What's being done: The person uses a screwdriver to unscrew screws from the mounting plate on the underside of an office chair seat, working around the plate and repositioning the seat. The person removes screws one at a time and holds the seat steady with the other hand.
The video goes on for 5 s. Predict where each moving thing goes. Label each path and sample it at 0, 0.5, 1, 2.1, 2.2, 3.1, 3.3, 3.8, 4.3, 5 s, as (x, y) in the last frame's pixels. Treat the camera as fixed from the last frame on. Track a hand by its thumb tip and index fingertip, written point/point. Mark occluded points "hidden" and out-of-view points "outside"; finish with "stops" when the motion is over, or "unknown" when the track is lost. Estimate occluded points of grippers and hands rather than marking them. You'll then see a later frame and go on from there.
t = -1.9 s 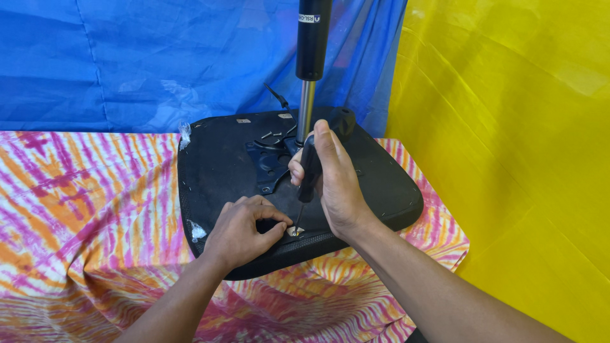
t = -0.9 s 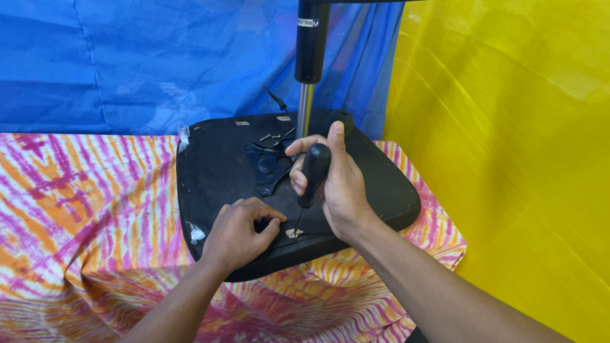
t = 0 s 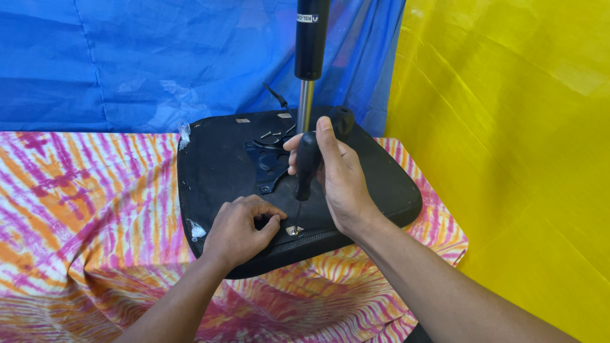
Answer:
right hand: (330, 123)/(292, 149) (326, 125)/(295, 150) (327, 127)/(305, 148) (333, 120)/(296, 144) (340, 119)/(292, 144) (331, 120)/(296, 146) (343, 119)/(293, 145) (346, 120)/(305, 136) (345, 120)/(307, 142) (334, 122)/(299, 148)

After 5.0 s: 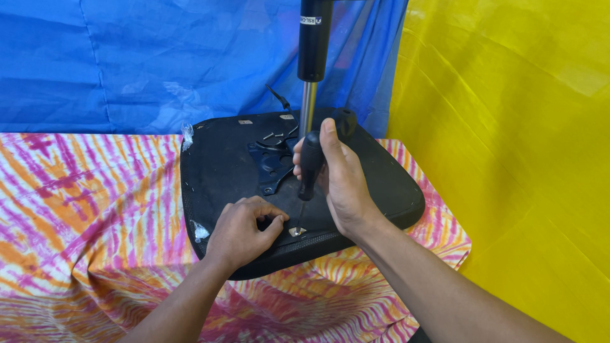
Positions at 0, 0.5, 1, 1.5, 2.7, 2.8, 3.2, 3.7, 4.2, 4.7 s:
left hand: (280, 219)/(285, 217) (280, 221)/(284, 219) (279, 220)/(283, 218) (278, 221)/(281, 218) (282, 221)/(283, 219) (282, 221)/(284, 218) (296, 236)/(286, 221) (295, 237)/(297, 227) stops
right hand: (335, 124)/(300, 149) (335, 124)/(300, 154) (332, 126)/(297, 149) (331, 125)/(296, 147) (353, 119)/(301, 144) (336, 122)/(309, 141) (344, 120)/(295, 142) stops

